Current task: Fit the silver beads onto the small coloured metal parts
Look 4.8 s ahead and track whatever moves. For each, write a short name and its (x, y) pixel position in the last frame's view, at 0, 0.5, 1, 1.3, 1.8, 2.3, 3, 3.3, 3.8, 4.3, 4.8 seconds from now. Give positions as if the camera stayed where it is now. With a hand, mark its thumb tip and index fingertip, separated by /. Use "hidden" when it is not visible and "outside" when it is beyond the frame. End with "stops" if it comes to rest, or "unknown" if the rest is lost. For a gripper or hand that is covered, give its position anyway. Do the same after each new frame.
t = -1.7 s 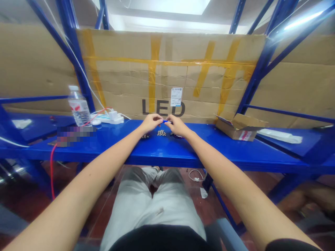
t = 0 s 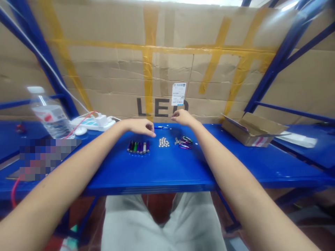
purple mini flashlight: (148, 147) (150, 138) (167, 126) (180, 121) (177, 124) (176, 126) (172, 127) (169, 130) stops
left hand: (154, 136)/(153, 135) (156, 146)/(157, 136) (173, 139)/(173, 122) (160, 131)/(163, 131) (163, 137)/(169, 139) (158, 137)/(163, 139) (155, 138)/(158, 138) (155, 139)/(156, 139) (163, 134)/(165, 132) (168, 135)/(168, 134) (171, 134)/(169, 133)
right hand: (172, 119)/(172, 119) (184, 125)/(181, 127) (164, 129)/(166, 132) (181, 124)/(177, 122) (178, 128)/(175, 128) (177, 130)/(174, 128) (172, 132)/(171, 130) (167, 134)/(167, 132) (168, 136)/(166, 135) (165, 138)/(164, 135) (167, 137)/(166, 133)

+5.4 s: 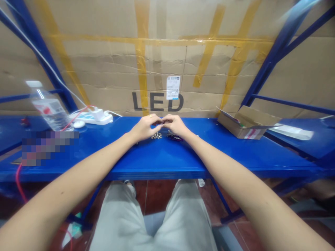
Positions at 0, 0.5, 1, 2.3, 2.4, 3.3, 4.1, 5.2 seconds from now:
left hand: (161, 125)/(162, 124) (160, 124)/(162, 124) (159, 123)/(162, 124) (160, 125)/(162, 123) (161, 124)/(161, 122) (162, 124)/(161, 121) (148, 122)/(152, 121) (150, 127)/(151, 128)
right hand: (161, 126)/(160, 124) (162, 125)/(159, 123) (162, 125)/(159, 123) (164, 121)/(159, 122) (165, 120)/(157, 121) (162, 123)/(162, 122) (162, 127)/(161, 124) (164, 129)/(161, 127)

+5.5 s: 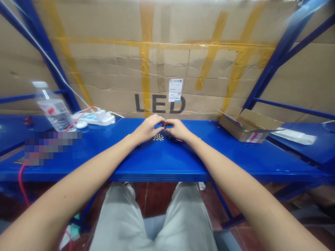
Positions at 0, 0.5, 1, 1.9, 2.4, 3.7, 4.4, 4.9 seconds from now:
purple mini flashlight: (165, 125) (164, 125) (165, 125) (166, 123) (166, 129) (161, 124) (156, 119) (160, 123)
left hand: (163, 127)/(165, 125) (162, 126)/(164, 125) (164, 127)/(164, 127) (146, 125)/(150, 124) (144, 133)/(146, 134) (163, 127)/(162, 126) (161, 121)/(161, 120) (162, 126)/(163, 124)
right hand: (165, 131)/(161, 128) (165, 130)/(162, 128) (164, 129)/(163, 128) (163, 128)/(164, 125) (165, 134)/(163, 132) (161, 131)/(163, 124) (168, 132)/(166, 133) (166, 123)/(165, 123)

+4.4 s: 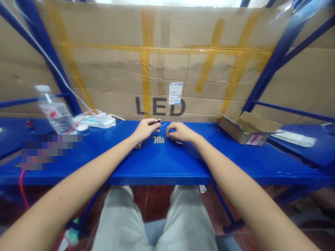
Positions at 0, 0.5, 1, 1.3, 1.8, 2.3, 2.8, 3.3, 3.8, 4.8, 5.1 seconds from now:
purple mini flashlight: (157, 122) (161, 126) (162, 127) (162, 129) (163, 130) (164, 129) (164, 127) (163, 129) (164, 130) (158, 127) (158, 127)
left hand: (162, 124)/(162, 123) (163, 129)/(163, 127) (161, 124)/(161, 131) (163, 128)/(163, 132) (163, 132)/(163, 133) (164, 131)/(165, 133) (163, 125)/(164, 128) (165, 130)/(164, 133) (165, 131)/(165, 132) (159, 128)/(161, 127) (160, 128)/(161, 127)
right hand: (169, 134)/(167, 135) (167, 126)/(166, 125) (165, 127)/(166, 127) (168, 129)/(167, 132) (162, 132)/(168, 132) (165, 131)/(170, 131) (166, 127)/(168, 129) (165, 131)/(170, 131) (167, 132)/(172, 131) (181, 131)/(182, 132) (180, 139)/(181, 138)

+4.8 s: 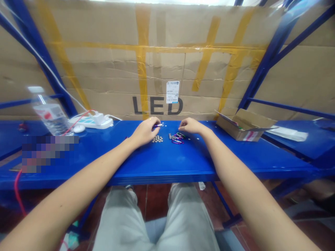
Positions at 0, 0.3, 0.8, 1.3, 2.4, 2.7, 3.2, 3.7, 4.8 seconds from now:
purple mini flashlight: (156, 126) (156, 126) (156, 127) (156, 127) (151, 126) (151, 127) (154, 128) (154, 126) (148, 129)
left hand: (157, 128)/(160, 126) (158, 128)/(159, 127) (158, 128)/(160, 127) (158, 128)/(160, 127) (151, 128)/(154, 128) (152, 129)/(155, 129) (154, 128)/(158, 130) (150, 127)/(153, 126) (144, 109)/(155, 117)
right hand: (180, 130)/(180, 130) (178, 138)/(179, 137) (177, 144)/(177, 141) (176, 141)/(176, 140) (161, 129)/(158, 132) (161, 130)/(158, 132) (160, 130)/(158, 132) (165, 128)/(162, 130) (150, 130)/(150, 130)

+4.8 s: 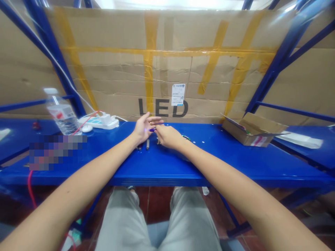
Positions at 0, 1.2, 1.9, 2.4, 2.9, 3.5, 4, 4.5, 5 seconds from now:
purple mini flashlight: (153, 130) (154, 129) (154, 129) (154, 129) (155, 130) (154, 129) (154, 128) (160, 129) (158, 130)
left hand: (150, 111)/(161, 119) (149, 114)/(155, 118) (149, 114)/(155, 118) (149, 114)/(156, 118) (148, 113)/(155, 118) (147, 111)/(155, 118) (152, 114)/(156, 120) (156, 129)/(155, 127) (153, 131)/(152, 129)
right hand: (156, 132)/(155, 131) (155, 131)/(156, 131) (156, 131)/(157, 131) (157, 131)/(157, 130) (158, 131)/(158, 130) (157, 131)/(156, 130) (158, 130)/(157, 127) (169, 128)/(164, 128) (171, 128)/(170, 129)

